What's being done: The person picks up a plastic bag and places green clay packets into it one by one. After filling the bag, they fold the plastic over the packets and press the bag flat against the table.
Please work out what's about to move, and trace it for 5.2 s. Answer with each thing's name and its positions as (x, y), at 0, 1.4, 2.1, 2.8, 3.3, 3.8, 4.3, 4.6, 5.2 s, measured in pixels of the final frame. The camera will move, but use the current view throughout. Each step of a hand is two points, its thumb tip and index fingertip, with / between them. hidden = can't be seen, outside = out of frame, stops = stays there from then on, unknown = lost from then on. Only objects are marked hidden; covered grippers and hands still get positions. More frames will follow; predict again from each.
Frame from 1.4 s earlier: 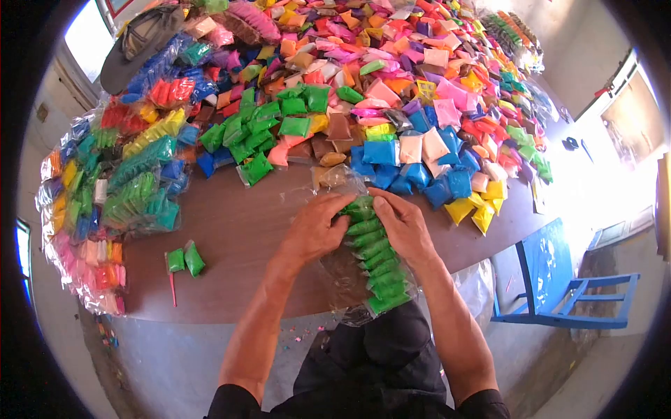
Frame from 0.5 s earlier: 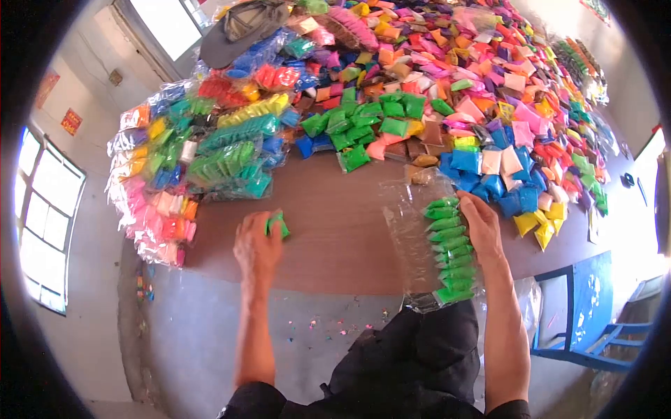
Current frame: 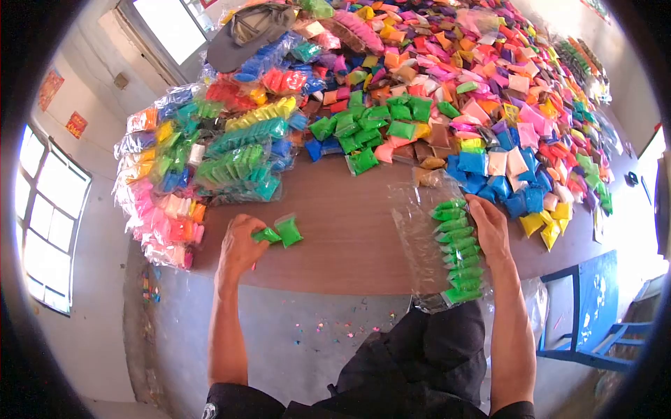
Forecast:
clear plastic bag of green clay packets: (451, 250) (452, 252) (456, 248) (459, 243) (458, 244) (440, 255) (395, 252) (389, 243) (383, 238)
pair of green clay packets: (279, 233) (416, 206) (434, 197) (453, 189) (456, 189) hidden hidden hidden hidden
left hand: (259, 242)/(261, 227) (413, 218)/(411, 189) (421, 213)/(428, 185) (435, 207)/(434, 188) (440, 201)/(438, 182) (392, 285)/(377, 270) (347, 236)/(344, 231) (345, 218)/(344, 215) (350, 261)/(325, 236)
right hand: (471, 202)/(466, 199) (468, 203)/(463, 198) (466, 197)/(464, 189) (463, 202)/(466, 187) (461, 206)/(467, 184) (456, 217)/(464, 203) (438, 242)/(461, 223) (445, 215)/(460, 190) (436, 211)/(449, 195)

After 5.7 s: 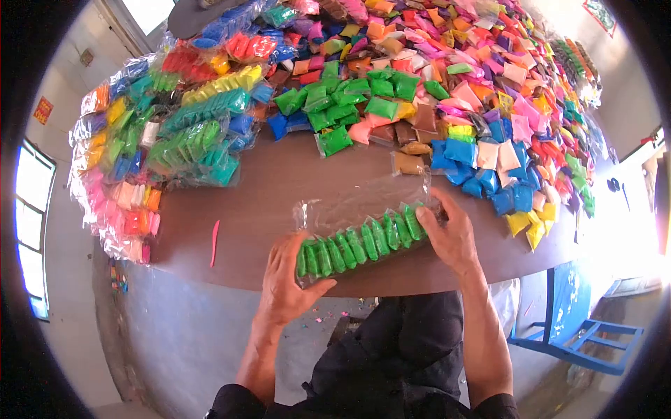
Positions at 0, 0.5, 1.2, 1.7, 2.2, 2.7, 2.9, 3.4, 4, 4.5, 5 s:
clear plastic bag of green clay packets: (360, 239) (357, 243) (368, 241) (372, 241) (373, 240) (373, 239) (371, 239) (374, 240) (376, 239) (380, 240) (382, 239)
left hand: (330, 284)/(303, 232) (316, 284)/(298, 239) (333, 283)/(314, 242) (322, 267)/(287, 224) (313, 225)/(306, 217) (304, 234)/(304, 219) (312, 259)/(305, 224) (329, 268)/(310, 236) (324, 261)/(313, 223) (326, 259)/(320, 231) (325, 256)/(319, 236)
right hand: (419, 211)/(431, 192) (421, 215)/(428, 202) (428, 214)/(430, 208) (432, 217)/(434, 209) (434, 218)/(430, 207) (434, 216)/(432, 212) (433, 217)/(432, 213) (435, 219)/(435, 216) (440, 220)/(436, 215) (433, 231)/(436, 217) (434, 223)/(430, 208)

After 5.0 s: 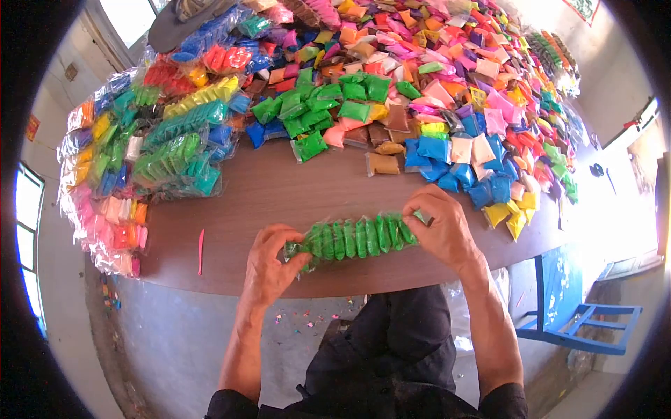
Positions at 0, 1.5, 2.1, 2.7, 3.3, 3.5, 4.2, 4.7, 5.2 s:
clear plastic bag of green clay packets: (359, 238) (362, 239) (363, 241) (370, 263) (355, 244) stops
left hand: (305, 258)/(298, 239) (307, 259)/(330, 233) (326, 273)/(328, 243) (313, 270)/(314, 251) (297, 211)/(294, 208) (262, 222)/(260, 217) (302, 249)/(291, 248) (299, 250)/(285, 252) (300, 255)/(291, 260)
right hand: (409, 219)/(404, 205) (409, 254)/(406, 233) (412, 254)/(398, 238) (415, 252)/(411, 242) (415, 200)/(423, 199) (426, 214)/(437, 202) (413, 233)/(426, 215) (424, 228)/(432, 225) (419, 231)/(421, 223)

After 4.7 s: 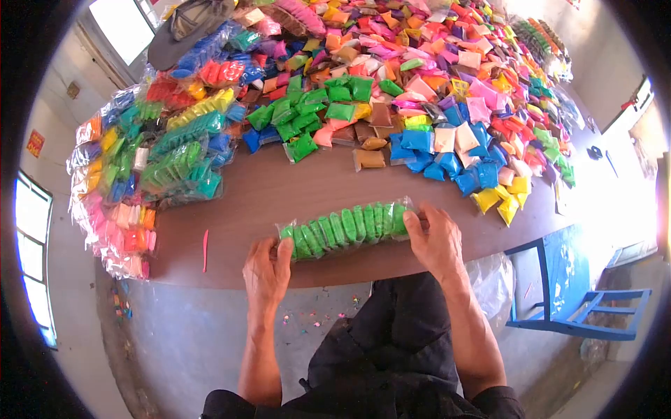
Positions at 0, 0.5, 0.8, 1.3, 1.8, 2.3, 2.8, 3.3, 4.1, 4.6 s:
clear plastic bag of green clay packets: (345, 228) (345, 233) (345, 236) (342, 235) (341, 234) (348, 234) (347, 227) (336, 219) (331, 207) (329, 202)
left hand: (290, 240)/(279, 244) (291, 245)/(286, 251) (289, 246)/(287, 250) (285, 247)/(289, 246) (292, 249)/(276, 238) (312, 278)/(302, 225) (309, 260)/(305, 223) (299, 245)/(301, 218) (285, 205)/(276, 183) (298, 190)/(297, 178)
right hand: (408, 215)/(417, 212) (404, 219)/(408, 212) (407, 221)/(404, 210) (405, 219)/(400, 208) (399, 228)/(400, 215) (396, 241)/(414, 198) (394, 243)/(393, 210) (386, 221)/(387, 203) (381, 188)/(392, 178) (336, 232)/(337, 205)

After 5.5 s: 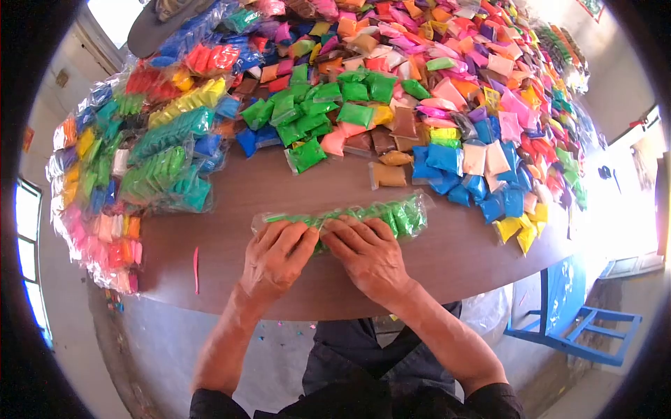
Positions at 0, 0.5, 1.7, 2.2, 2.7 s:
left hand: (301, 244)/(314, 233) (314, 261)/(319, 240) (313, 252)/(314, 241) (312, 253)/(314, 241) (296, 262)/(299, 245)
right hand: (342, 255)/(327, 232) (342, 248)/(336, 235) (405, 231)/(399, 224) (408, 245)/(399, 228) (408, 246)/(405, 226)

